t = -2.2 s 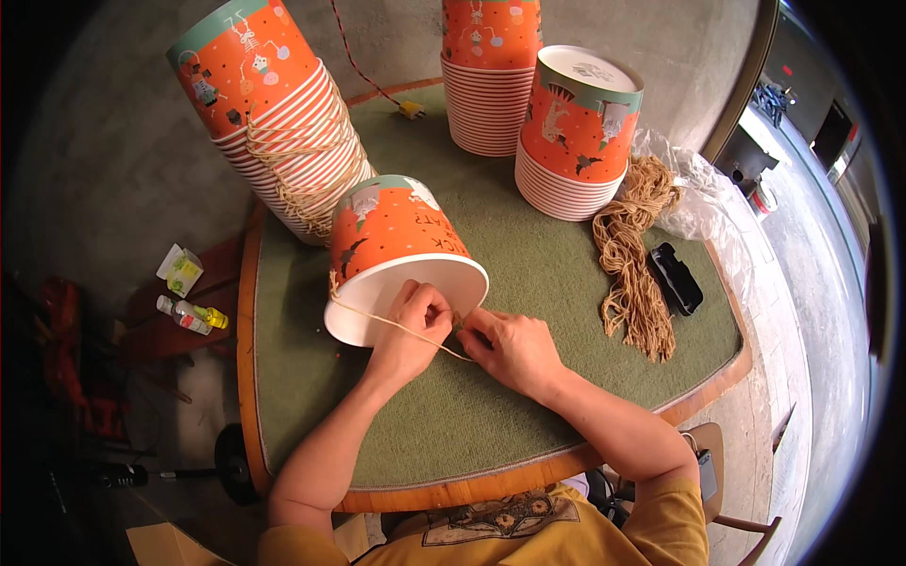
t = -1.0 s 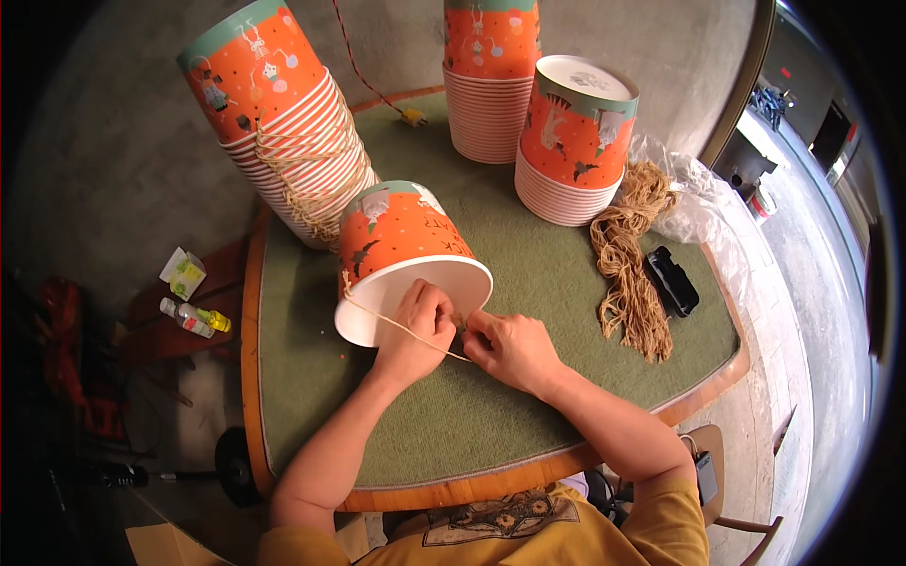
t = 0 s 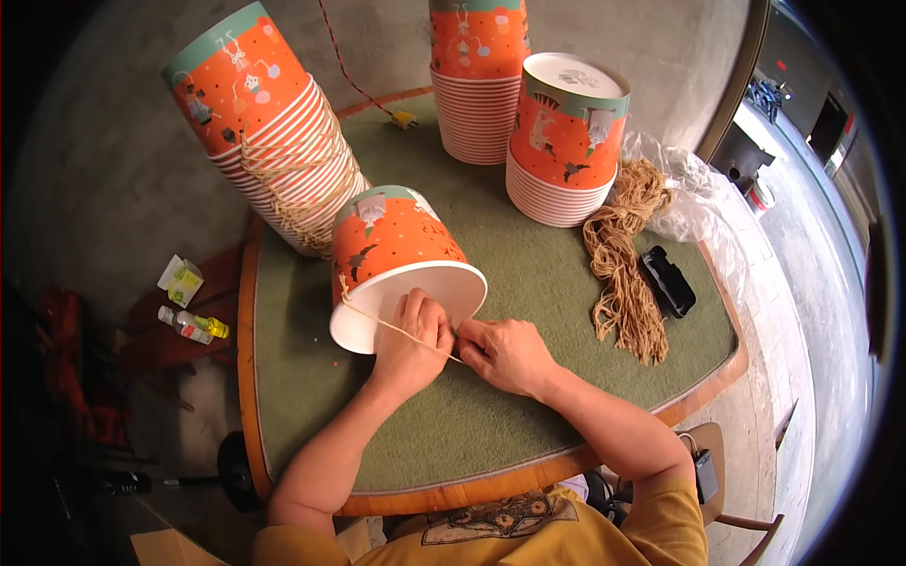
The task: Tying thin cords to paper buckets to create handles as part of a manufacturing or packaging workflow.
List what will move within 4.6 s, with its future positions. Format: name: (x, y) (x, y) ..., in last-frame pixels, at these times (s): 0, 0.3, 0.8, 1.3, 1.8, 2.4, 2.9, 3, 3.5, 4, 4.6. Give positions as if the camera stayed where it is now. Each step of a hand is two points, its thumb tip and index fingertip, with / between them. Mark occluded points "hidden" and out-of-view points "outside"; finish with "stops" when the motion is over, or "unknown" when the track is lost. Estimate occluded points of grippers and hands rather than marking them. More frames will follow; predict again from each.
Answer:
orange paper bucket with cord handle: (405, 266) (406, 267) (402, 267) (410, 265) (419, 258) (426, 243) (419, 139) (419, 97) (418, 178) (420, 202) (419, 212)
thin tan cord: (402, 333) (406, 328) (405, 340) (425, 341) (461, 303) (485, 268) (496, 177) (510, 163) (483, 261) (482, 237) (508, 210)
left hand: (441, 326)/(435, 316) (442, 325)/(435, 317) (446, 334)/(442, 313) (455, 335)/(450, 305) (457, 340)/(445, 307) (383, 311)/(350, 286) (355, 227)/(337, 223) (345, 197)/(325, 190) (346, 210)/(330, 171) (367, 203)/(357, 172) (383, 239)/(369, 219)
right hand: (465, 345)/(474, 341) (465, 348)/(473, 343) (467, 351)/(475, 345) (469, 359)/(469, 356) (500, 308)/(491, 319) (504, 296)/(519, 286) (530, 202)/(535, 200) (535, 175)/(536, 170) (513, 140)/(516, 163) (505, 159)/(502, 193) (522, 171)/(535, 173)

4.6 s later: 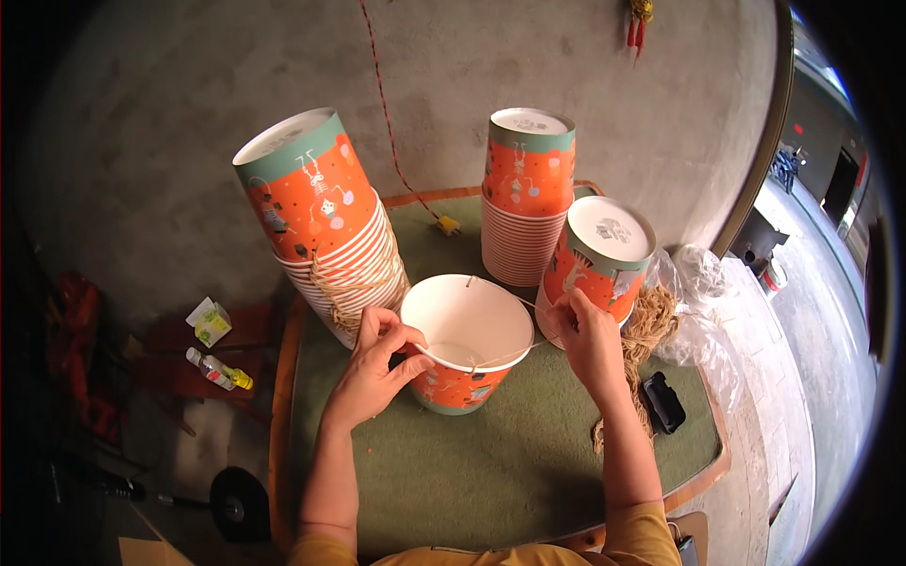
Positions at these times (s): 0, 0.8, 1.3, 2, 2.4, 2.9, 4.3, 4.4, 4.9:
orange paper bucket with cord handle: (463, 344) (467, 343) (447, 330) (466, 335) (463, 334) (463, 331) (461, 322) stops
thin tan cord: (535, 344) (497, 365) (473, 323) (491, 356) (491, 350) (493, 353) (467, 358) stops
left hand: (430, 363)/(420, 343) (436, 364)/(429, 345) (428, 348)/(416, 337) (443, 362)/(433, 349) (439, 357)/(429, 346) (443, 362)/(433, 355) (453, 356)/(450, 355) stops
right hand: (552, 311)/(563, 312) (489, 371)/(490, 370) (486, 375)/(488, 366) (495, 363)/(498, 349) (496, 364)/(493, 351) (496, 369)/(493, 363) (474, 372)/(480, 365) (472, 372)/(479, 365) (464, 381)/(475, 370)

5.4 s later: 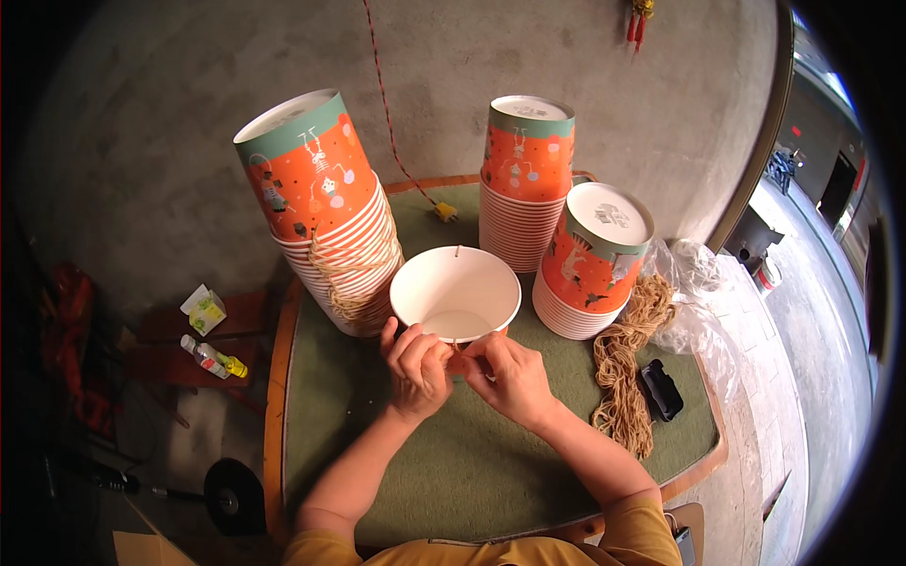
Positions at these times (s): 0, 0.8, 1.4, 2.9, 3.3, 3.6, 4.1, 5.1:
orange paper bucket with cord handle: (456, 307) (452, 309) (448, 306) (464, 285) (461, 296) (470, 289) (380, 231) (297, 148)
thin tan cord: (456, 348) (462, 345) (468, 326) (501, 358) (510, 324) (517, 235) (451, 228) (320, 219)
left hand: (444, 342)/(440, 346) (435, 338)/(431, 344) (393, 320)/(381, 297) (426, 356)/(383, 313) (414, 356)/(376, 293) (362, 355)/(385, 277) (339, 360)/(268, 275) (279, 173)/(250, 149)
right hand: (467, 363)/(475, 354) (483, 350)/(491, 343) (496, 333)/(504, 316) (520, 322)/(536, 297) (521, 328)/(535, 300) (547, 321)/(553, 281) (527, 198)/(512, 160) (359, 135)/(369, 107)

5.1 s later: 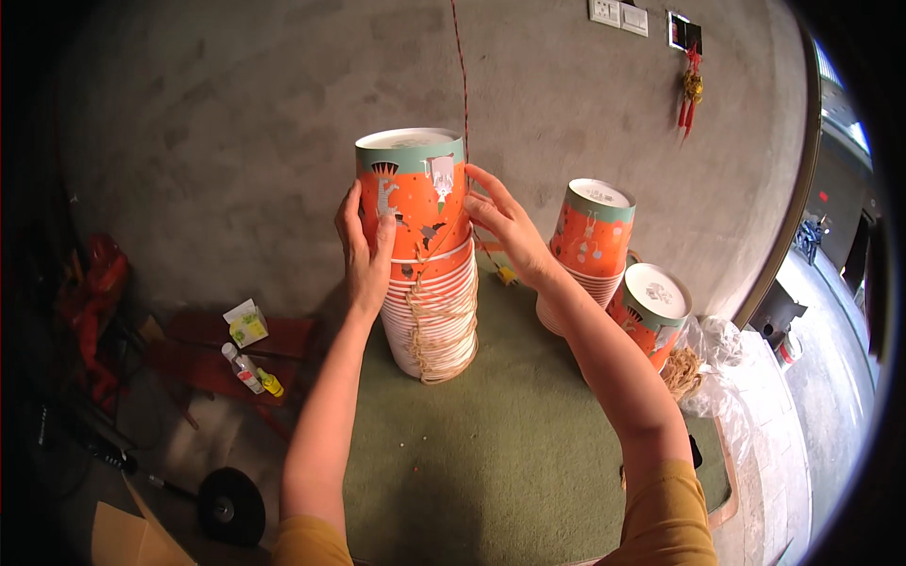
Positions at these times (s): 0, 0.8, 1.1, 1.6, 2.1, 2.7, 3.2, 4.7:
left hand: (388, 216)/(356, 186) (381, 242)/(352, 206) (378, 243)/(353, 210) (372, 242)/(353, 210) (389, 322)/(365, 292) (528, 400)/(524, 374) (527, 404)/(524, 378) (584, 395)/(591, 363)
right hand: (469, 199)/(469, 173) (451, 259)/(471, 210) (454, 272)/(472, 221) (446, 274)/(469, 224) (491, 357)/(504, 321) (524, 402)/(521, 386) (617, 340)/(626, 314) (649, 326)/(654, 317)

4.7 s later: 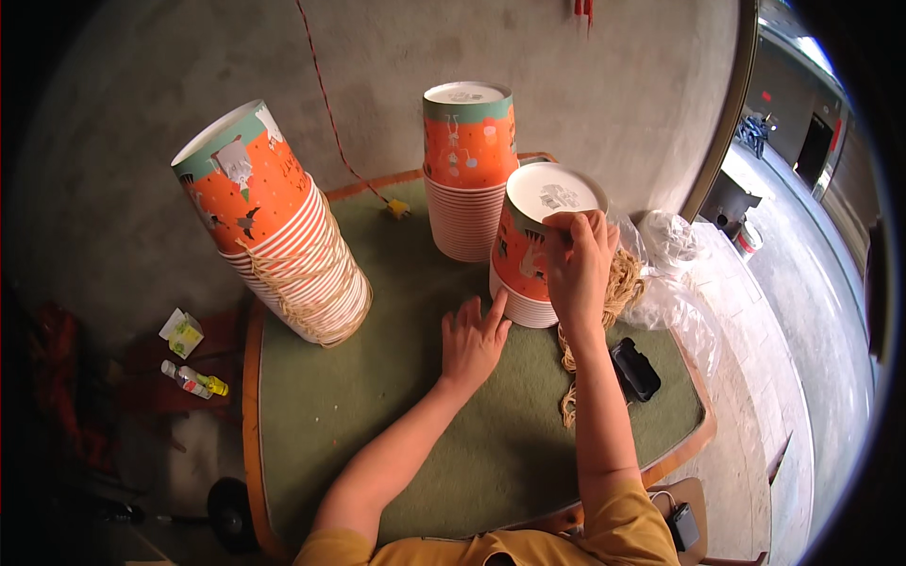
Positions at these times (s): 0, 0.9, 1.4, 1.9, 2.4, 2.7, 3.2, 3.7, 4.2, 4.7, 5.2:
orange paper bucket: (545, 231) (579, 172) (415, 270) (426, 323) (431, 309) (429, 312) (435, 326) (428, 339) (433, 335) (421, 335) (421, 332)
left hand: (505, 324)/(500, 288) (507, 326)/(507, 288) (487, 388)/(483, 357) (408, 392)/(384, 381) (402, 368)/(403, 366) (398, 375)/(399, 366) (394, 384)/(398, 372) (387, 394)/(389, 372) (422, 398)/(409, 367) (399, 388)/(393, 367) (402, 390)/(397, 364)
right hand: (553, 236)/(555, 224) (618, 228)/(622, 217) (509, 278)/(506, 268) (483, 346)/(483, 342) (471, 345)/(479, 333) (458, 356)/(474, 324) (456, 373)/(487, 303) (447, 393)/(476, 314) (461, 368)/(471, 323) (440, 398)/(459, 333) (441, 392)/(459, 337)

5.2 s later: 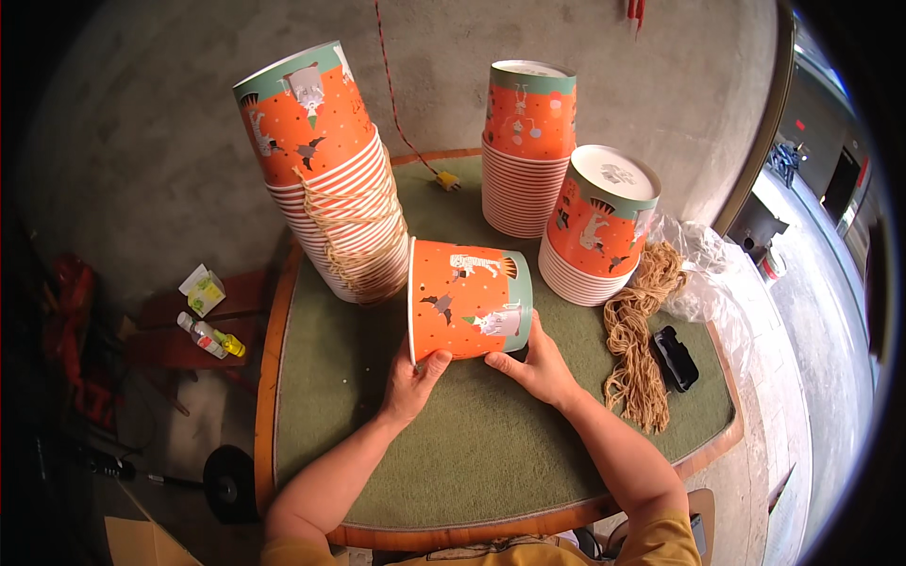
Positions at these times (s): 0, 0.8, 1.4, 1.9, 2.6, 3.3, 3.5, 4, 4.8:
right hand: (486, 359)/(508, 306) (498, 341)/(510, 304) (489, 357)/(508, 305) (492, 349)/(511, 303) stops

